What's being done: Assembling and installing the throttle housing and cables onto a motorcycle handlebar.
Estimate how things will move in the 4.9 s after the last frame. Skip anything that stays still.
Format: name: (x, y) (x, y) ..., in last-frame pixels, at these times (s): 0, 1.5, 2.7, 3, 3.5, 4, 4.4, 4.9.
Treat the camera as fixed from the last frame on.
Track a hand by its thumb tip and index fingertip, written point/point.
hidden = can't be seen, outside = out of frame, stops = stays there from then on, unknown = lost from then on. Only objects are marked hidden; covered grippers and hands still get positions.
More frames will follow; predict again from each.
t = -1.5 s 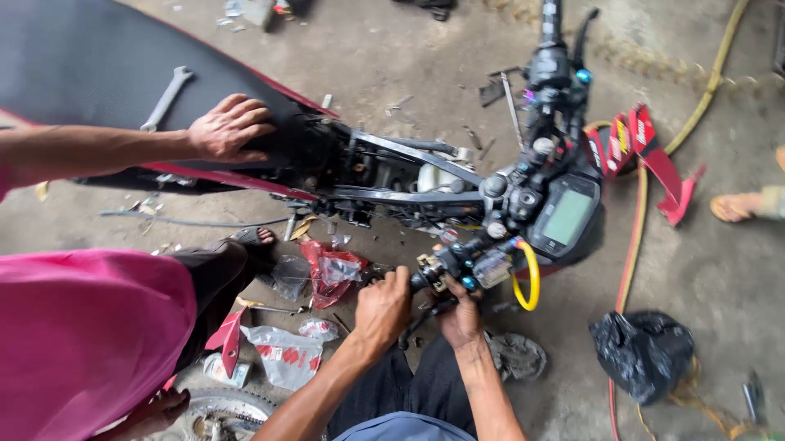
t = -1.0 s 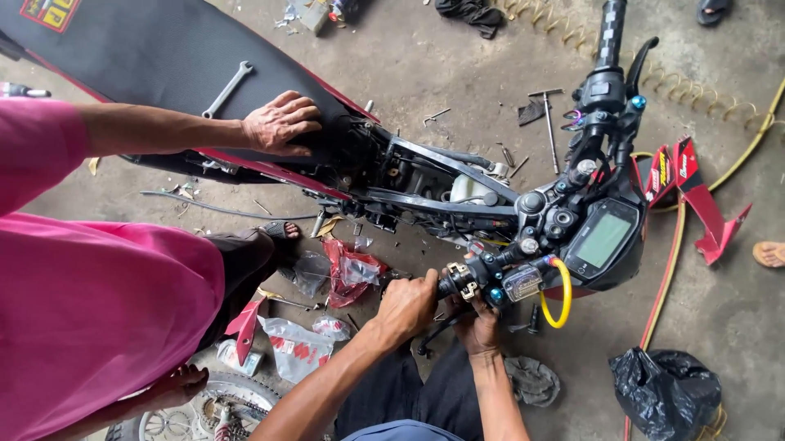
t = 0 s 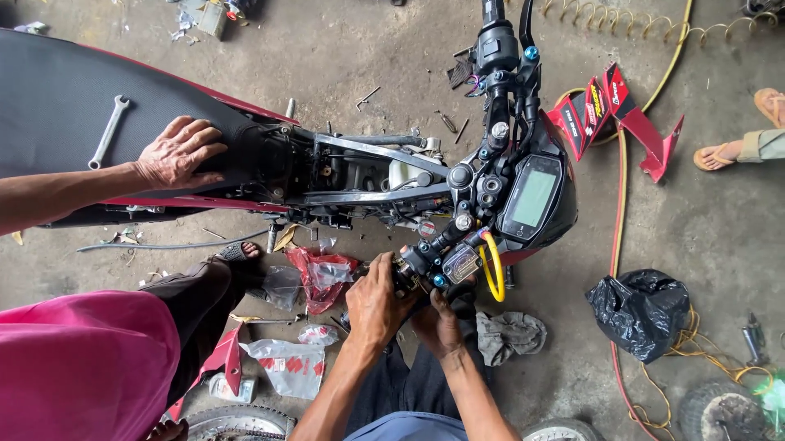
cream round throttle housing piece: (404, 274) (402, 273) (396, 272) (404, 271) (404, 261) (446, 287) stops
left hand: (411, 299)/(391, 254) (395, 309)/(383, 288) (394, 307)/(380, 282) (402, 305)/(395, 294) (411, 296)/(392, 247) (417, 289)/(393, 248) (305, 410)/(271, 428) (435, 294)/(425, 291)
right hand: (428, 287)/(411, 270) (419, 271)/(412, 265) (415, 278)/(412, 270) (414, 274)/(415, 269) (424, 270)/(414, 272) (423, 265)/(408, 271) (458, 320)/(450, 309) (451, 281)/(458, 263)

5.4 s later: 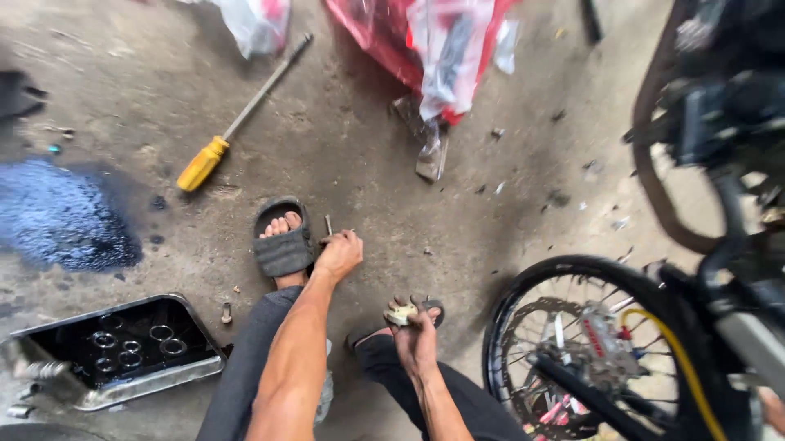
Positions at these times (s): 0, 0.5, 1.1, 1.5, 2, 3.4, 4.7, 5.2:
cream round throttle housing piece: (400, 315) (448, 308) (468, 320) outside hidden hidden hidden hidden
small metal bolt: (329, 227) (319, 207) (365, 306) outside hidden hidden hidden hidden
left hand: (349, 243)/(348, 235) (344, 220)/(343, 222) (358, 237)/(356, 235) outside/(468, 440) unknown
right hand: (409, 316)/(412, 300) (450, 314)/(449, 283) (479, 347)/(477, 284) outside unknown

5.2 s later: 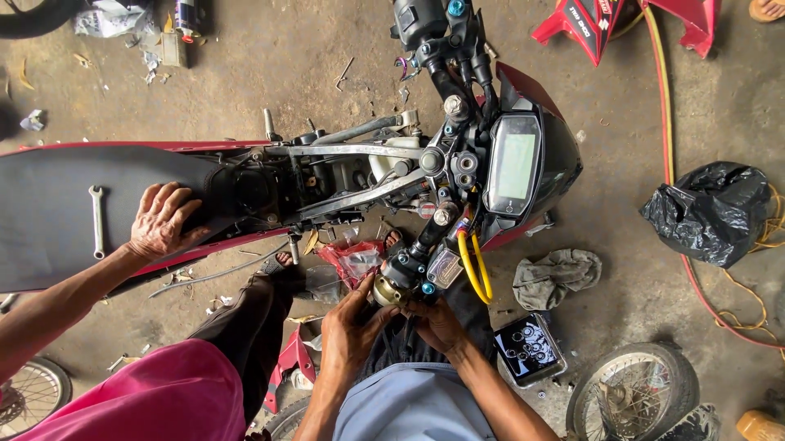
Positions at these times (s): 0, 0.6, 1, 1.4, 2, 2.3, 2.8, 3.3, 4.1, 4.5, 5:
left hand: (396, 312)/(371, 272) (404, 305)/(381, 268) (373, 296)/(371, 271) (349, 280)/(349, 286) (334, 271)/(340, 275) (328, 280)/(337, 275) (364, 294)/(372, 272) (383, 285)/(378, 282) (378, 281)/(376, 283) (379, 283)/(381, 284) (383, 278)/(378, 283)

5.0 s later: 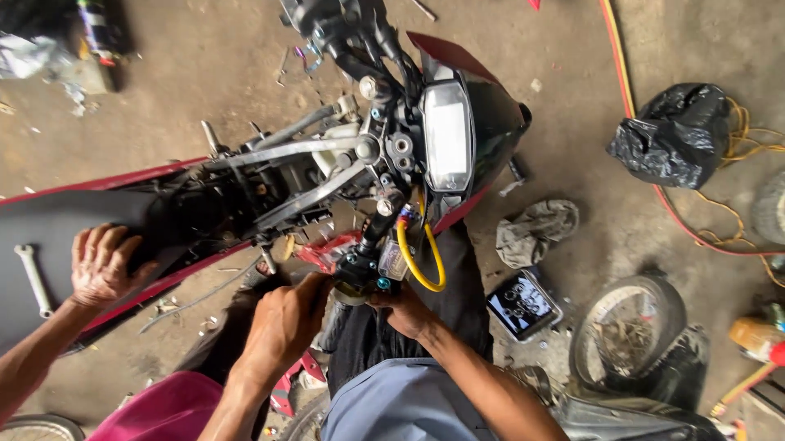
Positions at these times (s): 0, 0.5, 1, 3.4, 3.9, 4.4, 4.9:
cream round throttle housing piece: (350, 293) (346, 289) (341, 278) hidden (324, 273) (318, 279) (315, 282)
left hand: (330, 286)/(329, 291) (357, 321)/(351, 307) (361, 296)/(329, 260) (354, 262)/(338, 234) (344, 285)/(313, 244) (331, 294)/(313, 245) (327, 297)/(312, 246)
right hand: (369, 300)/(365, 268) (361, 296)/(362, 265) (367, 283)/(366, 276) (523, 192)/(517, 193) (327, 293)/(315, 288) (323, 269)/(326, 272) (316, 276)/(326, 273)

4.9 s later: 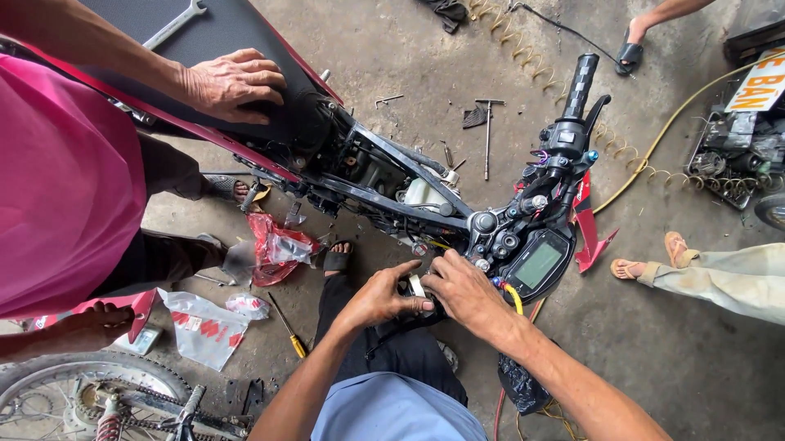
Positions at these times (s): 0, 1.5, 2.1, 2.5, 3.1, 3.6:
left hand: (439, 309)/(424, 262) (427, 307)/(428, 274) (423, 307)/(424, 266) (431, 298)/(433, 266) (418, 291)/(417, 262) (363, 225)/(362, 212)
right hand: (426, 286)/(431, 290) (427, 319)/(428, 310) (432, 308)/(434, 300) (439, 311)/(436, 298) (483, 405)/(471, 381) (596, 392)/(587, 375)

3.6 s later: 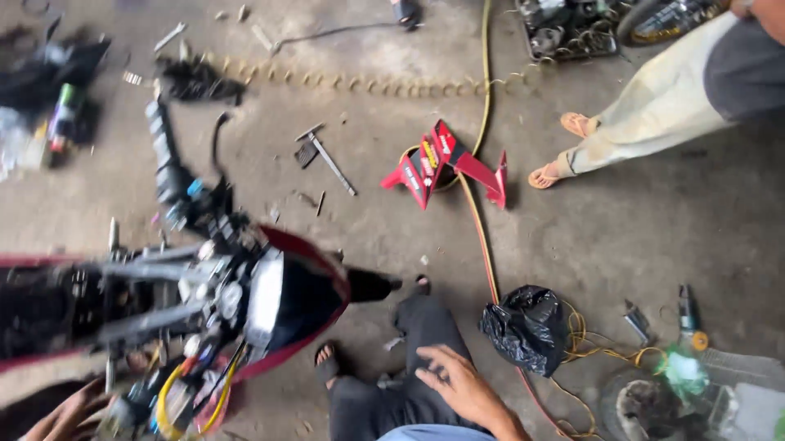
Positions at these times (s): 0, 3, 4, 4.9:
left hand: (83, 378)/(103, 357) (368, 198)/(350, 232) outside outside

